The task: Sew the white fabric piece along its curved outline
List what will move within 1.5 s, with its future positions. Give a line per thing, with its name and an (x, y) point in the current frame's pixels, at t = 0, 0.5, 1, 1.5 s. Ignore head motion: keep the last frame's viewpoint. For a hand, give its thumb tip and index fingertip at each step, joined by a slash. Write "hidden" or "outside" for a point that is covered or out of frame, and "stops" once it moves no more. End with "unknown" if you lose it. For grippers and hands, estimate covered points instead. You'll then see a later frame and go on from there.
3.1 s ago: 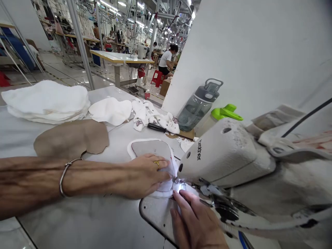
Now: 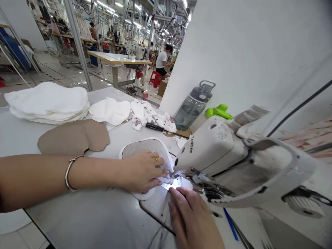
white fabric piece with grey template: (147, 165) (140, 195) (140, 201) (146, 206)
left hand: (162, 182)/(169, 175) (161, 203)/(167, 182) (149, 200)/(160, 191) (156, 211)/(165, 191)
right hand: (173, 206)/(171, 188) (173, 207)/(167, 192) (173, 211)/(165, 203) (181, 215)/(172, 209)

